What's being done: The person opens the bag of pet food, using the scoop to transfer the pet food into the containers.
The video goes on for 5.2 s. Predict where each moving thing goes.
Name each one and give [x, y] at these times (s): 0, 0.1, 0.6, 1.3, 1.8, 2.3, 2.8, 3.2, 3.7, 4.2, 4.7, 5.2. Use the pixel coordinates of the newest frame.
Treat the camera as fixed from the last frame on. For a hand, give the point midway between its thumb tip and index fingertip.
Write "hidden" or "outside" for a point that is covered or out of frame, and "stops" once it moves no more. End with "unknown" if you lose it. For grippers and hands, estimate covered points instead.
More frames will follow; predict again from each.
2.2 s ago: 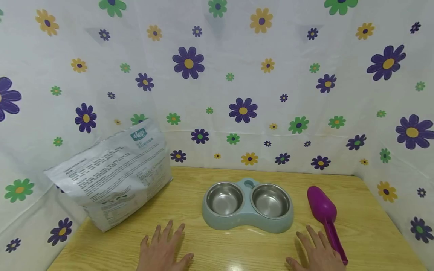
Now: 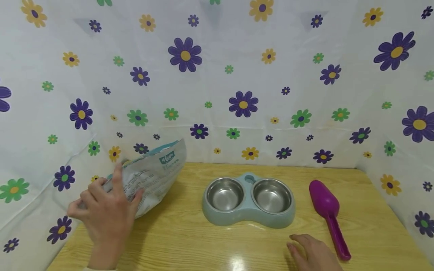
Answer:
teal and white pet food bag: [141, 183] [141, 182] [143, 182] [146, 187] [147, 189] [144, 188] stops
left hand: [129, 174] [130, 174] [140, 181] [149, 203] [152, 213] [150, 212] [152, 219] [156, 224] [160, 218] [160, 216] [165, 214] [163, 213]
right hand: [276, 235] [275, 235] [269, 235] [202, 215] [186, 192] [182, 189] [176, 194] [176, 200] [177, 196] [181, 198] [182, 200] [177, 200]

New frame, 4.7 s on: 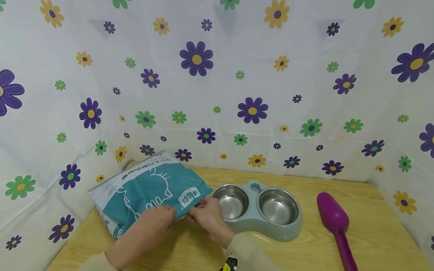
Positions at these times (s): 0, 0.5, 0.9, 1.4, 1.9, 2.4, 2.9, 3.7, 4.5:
left hand: [168, 218] [166, 217] [170, 219] [169, 216] [164, 218] [160, 215] [152, 204] [162, 200] [151, 193]
right hand: [186, 205] [181, 205] [179, 206] [180, 208] [184, 203] [187, 203] [189, 210] [195, 201] [194, 204]

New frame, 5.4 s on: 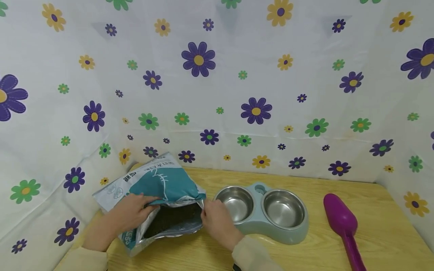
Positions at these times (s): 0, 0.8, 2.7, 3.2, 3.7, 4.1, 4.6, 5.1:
purple plastic scoop: [343, 222] [343, 222] hidden hidden [331, 208] [276, 225] [232, 237] [217, 235]
right hand: [201, 207] [183, 239] unknown

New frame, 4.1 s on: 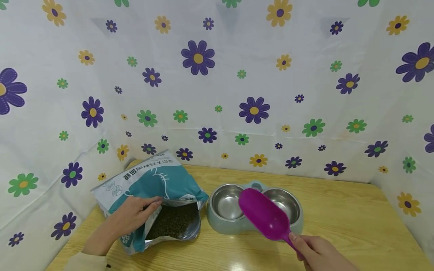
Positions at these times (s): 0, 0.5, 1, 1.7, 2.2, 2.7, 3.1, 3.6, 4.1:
purple plastic scoop: [272, 223] [228, 233] [213, 232] [200, 229] [197, 229] [201, 232] [201, 237] [205, 237] [226, 220]
right hand: [280, 238] [239, 242] [223, 240] [209, 232] [206, 232] [216, 239] [219, 244] [224, 247] [245, 235]

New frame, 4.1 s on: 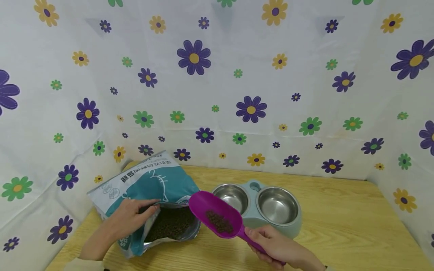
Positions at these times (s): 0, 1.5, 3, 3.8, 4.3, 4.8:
purple plastic scoop: [224, 221] [250, 196] [250, 191] [219, 228] [194, 237] [202, 235]
right hand: [244, 235] [256, 205] [255, 204] [236, 234] [213, 241] [216, 235]

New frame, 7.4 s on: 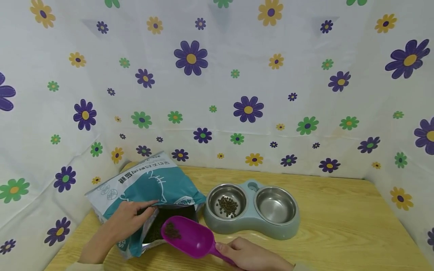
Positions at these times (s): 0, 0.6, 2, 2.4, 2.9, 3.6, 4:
purple plastic scoop: [197, 241] [221, 222] [245, 196] [247, 195] stops
right hand: [217, 247] [241, 234] [257, 207] stops

